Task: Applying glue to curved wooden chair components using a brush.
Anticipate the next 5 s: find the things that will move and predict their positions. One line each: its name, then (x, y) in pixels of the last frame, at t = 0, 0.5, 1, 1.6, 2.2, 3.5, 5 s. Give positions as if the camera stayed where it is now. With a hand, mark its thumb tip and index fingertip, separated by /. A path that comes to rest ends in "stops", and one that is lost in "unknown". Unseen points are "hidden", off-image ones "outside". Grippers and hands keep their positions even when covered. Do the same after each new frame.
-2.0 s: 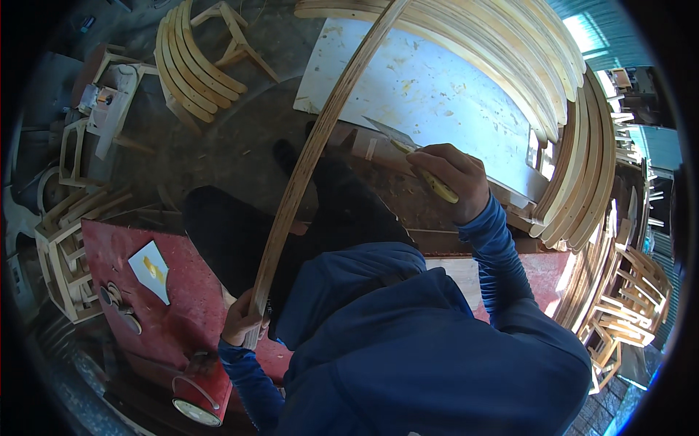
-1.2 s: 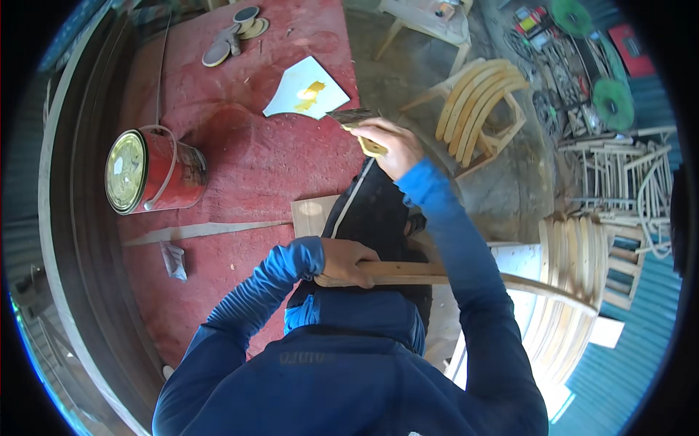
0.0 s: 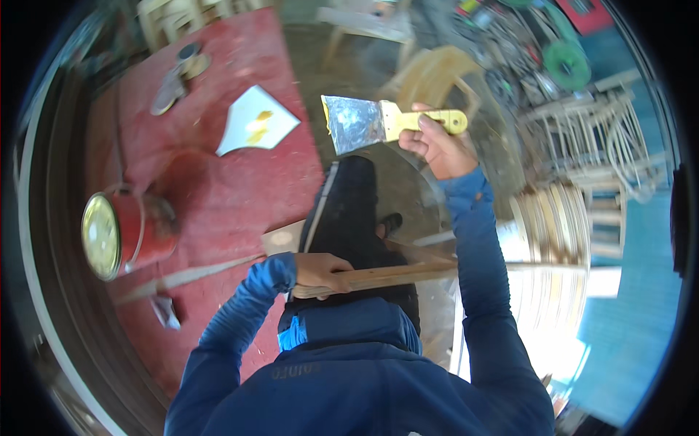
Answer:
curved wooden chair rail: (441, 269) (474, 268) (461, 262) (459, 261) (463, 261) (457, 258) (457, 251)
yellow-handled putty knife: (390, 121) (531, 313) (508, 306) (509, 305) (515, 298) (474, 311) (534, 307)
left hand: (350, 292)/(353, 283) (336, 275)/(340, 274) (336, 272)/(336, 269) (338, 278)/(339, 272) (339, 279)/(339, 273) (338, 283)/(338, 272) (331, 295)/(336, 274)
right hand: (424, 124)/(413, 111) (525, 335)/(531, 327) (496, 323)/(505, 322) (499, 324)/(507, 320) (503, 318)/(511, 314) (453, 337)/(469, 321) (526, 310)/(535, 305)

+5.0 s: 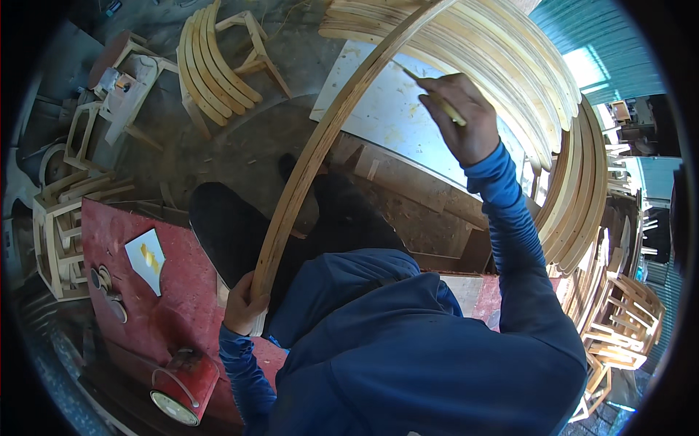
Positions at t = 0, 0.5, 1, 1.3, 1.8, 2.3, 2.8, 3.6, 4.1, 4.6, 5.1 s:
curved wooden chair rail: (324, 135) (326, 135) (332, 133) (335, 129) (322, 143) (317, 145) (321, 140) (329, 133) (329, 133) (343, 117) (351, 81)
yellow-handled putty knife: (426, 88) (421, 105) (409, 131) (402, 112) (403, 103) (341, 196) (356, 201) (409, 179) (387, 174) (409, 166) (311, 138)
left hand: (268, 298)/(265, 275) (266, 295)/(264, 272) (260, 290)/(265, 273) (261, 289)/(265, 272) (237, 261)/(259, 264) (245, 248)/(269, 254) (247, 249)/(268, 255) (248, 250)/(271, 251) (250, 247)/(272, 246) (282, 194)/(309, 193) (290, 179)/(312, 181)
right hand: (423, 103)/(423, 85) (417, 123)/(413, 106) (417, 157)/(409, 142) (407, 147)/(396, 128) (408, 134)/(399, 113) (366, 231)/(343, 214) (379, 230)/(359, 214) (398, 195)/(391, 176) (406, 193)/(405, 181) (432, 180)/(429, 166) (348, 147)/(341, 126)

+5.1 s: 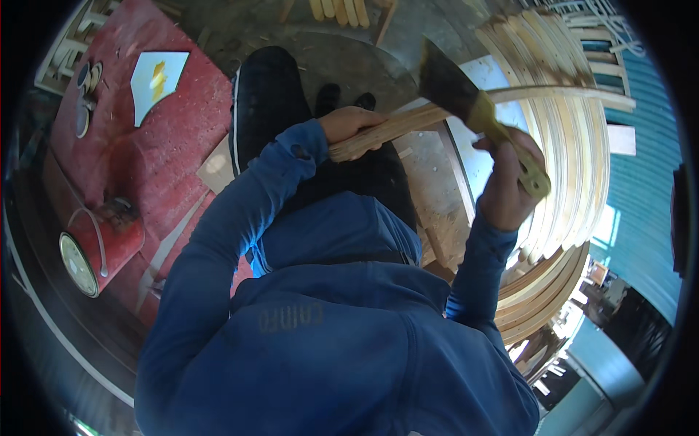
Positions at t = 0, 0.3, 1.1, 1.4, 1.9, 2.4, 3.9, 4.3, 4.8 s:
curved wooden chair rail: (497, 96) (491, 118) (429, 129) (429, 122) (428, 120) (426, 118) (480, 103) (464, 109) (460, 108)
yellow-handled putty knife: (482, 113) (234, 35) (164, 79) (161, 81) (153, 86) (152, 71) (473, 171) (427, 184) (425, 181)
left hand: (380, 113)/(392, 130) (396, 130)/(402, 127) (422, 115)/(427, 115) (414, 119)/(416, 127) (415, 113)/(418, 121) (415, 111)/(417, 123) (376, 115)/(386, 134) (373, 115)/(378, 140) (374, 118)/(381, 142)
right hand: (504, 148)/(511, 130) (245, 45)/(220, 42) (173, 78)/(162, 81) (170, 75)/(160, 78) (160, 83)/(151, 84) (159, 65)/(151, 65) (483, 205)/(490, 195) (434, 220)/(439, 208) (439, 225)/(435, 204)

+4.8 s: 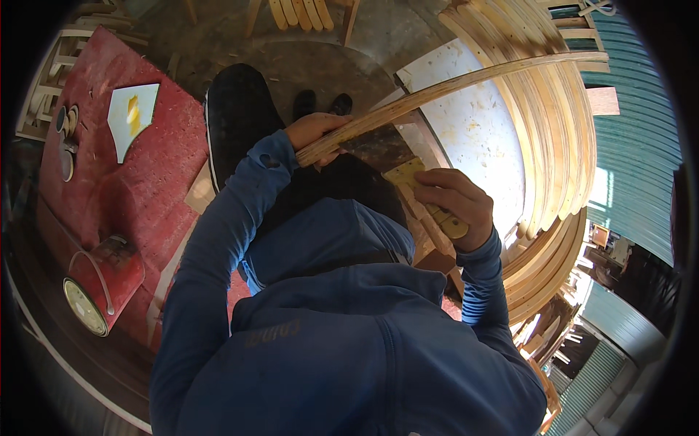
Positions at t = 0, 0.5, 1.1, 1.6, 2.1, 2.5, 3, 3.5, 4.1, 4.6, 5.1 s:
curved wooden chair rail: (431, 93) (435, 91) (443, 88) (447, 87) (442, 88) (439, 88) (438, 87) (431, 90) (434, 87) (438, 85) (429, 82)
yellow-handled putty knife: (405, 172) (425, 168) (429, 156) (428, 153) (432, 151) (421, 153) (458, 117) (421, 148) (404, 143) (452, 122) (494, 109)
left hand: (347, 117)/(357, 139) (347, 114)/(355, 138) (345, 117)/(363, 133) (344, 115)/(363, 131) (343, 114)/(359, 133) (343, 115)/(353, 137) (343, 115)/(353, 135) (341, 117)/(356, 133) (341, 115)/(354, 134) (344, 117)/(355, 135) (343, 120)/(355, 122)
right hand: (427, 214)/(419, 194) (438, 203)/(441, 186) (434, 199)/(436, 178) (433, 194)/(429, 174) (433, 191)/(431, 162) (449, 159)/(445, 143) (487, 113)/(480, 108) (420, 169)/(419, 148) (433, 136)/(424, 126) (485, 119)/(477, 109) (520, 115)/(516, 106)

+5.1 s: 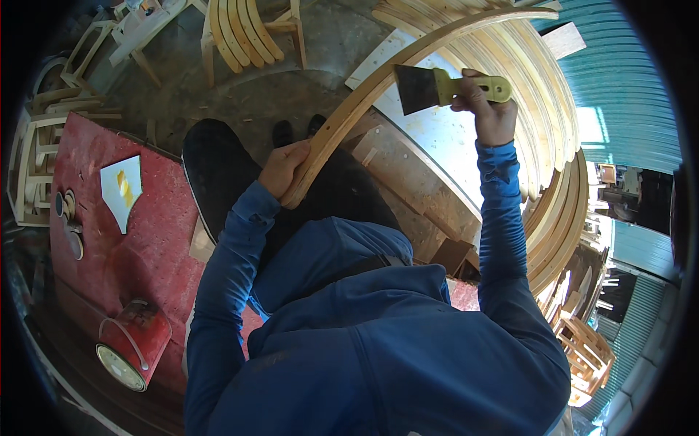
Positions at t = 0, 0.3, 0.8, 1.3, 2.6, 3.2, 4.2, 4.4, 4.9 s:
curved wooden chair rail: (377, 83) (376, 83) (385, 81) (384, 81) (375, 81) (375, 93) (372, 99) stops
yellow-handled putty knife: (443, 87) (388, 147) (427, 103) (406, 111) (389, 128) (399, 117) (352, 207) (354, 192) (358, 193)
left hand: (307, 145)/(322, 142) (307, 145)/(318, 139) (304, 147)/(321, 149) (302, 145)/(321, 149) (300, 139)/(318, 142) (303, 143)/(316, 158) (305, 147)/(322, 151) (303, 150)/(323, 160) (306, 145)/(324, 159)
right hand: (469, 83)/(465, 76) (399, 152)/(393, 138) (455, 95)/(443, 94) (433, 99)/(424, 96) (415, 104)/(405, 104) (426, 101)/(417, 99) (389, 248)/(368, 229) (388, 236)/(370, 215) (391, 239)/(375, 216)

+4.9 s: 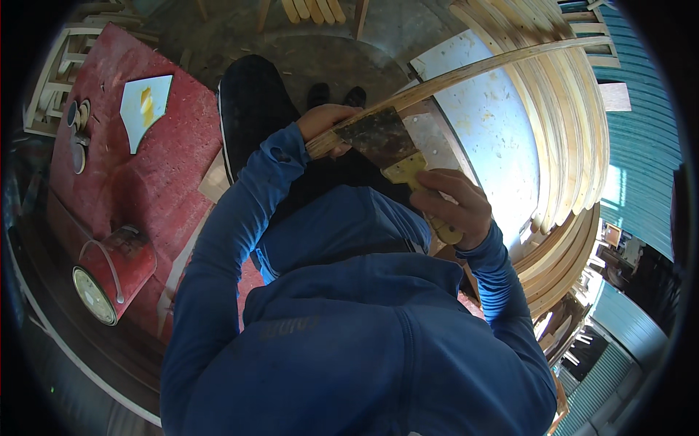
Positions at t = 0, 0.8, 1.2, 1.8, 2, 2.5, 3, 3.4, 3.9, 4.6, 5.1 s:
curved wooden chair rail: (434, 85) (436, 81) (434, 79) (441, 80) (428, 84) (453, 75) (450, 74) (453, 74) (458, 72) (455, 70) (465, 66)
yellow-handled putty knife: (405, 169) (438, 153) (415, 116) (426, 114) (483, 97) (501, 100) (474, 130) (467, 132) (467, 124) (473, 125) (547, 75)
right hand: (425, 224)/(418, 197) (457, 182)/(457, 163) (450, 105)/(442, 99) (457, 105)/(449, 98) (509, 93)/(504, 89) (488, 123)/(496, 107) (462, 169)/(470, 141) (464, 167)/(465, 141) (459, 153)/(460, 131) (491, 141)/(490, 121) (565, 82)/(563, 77)

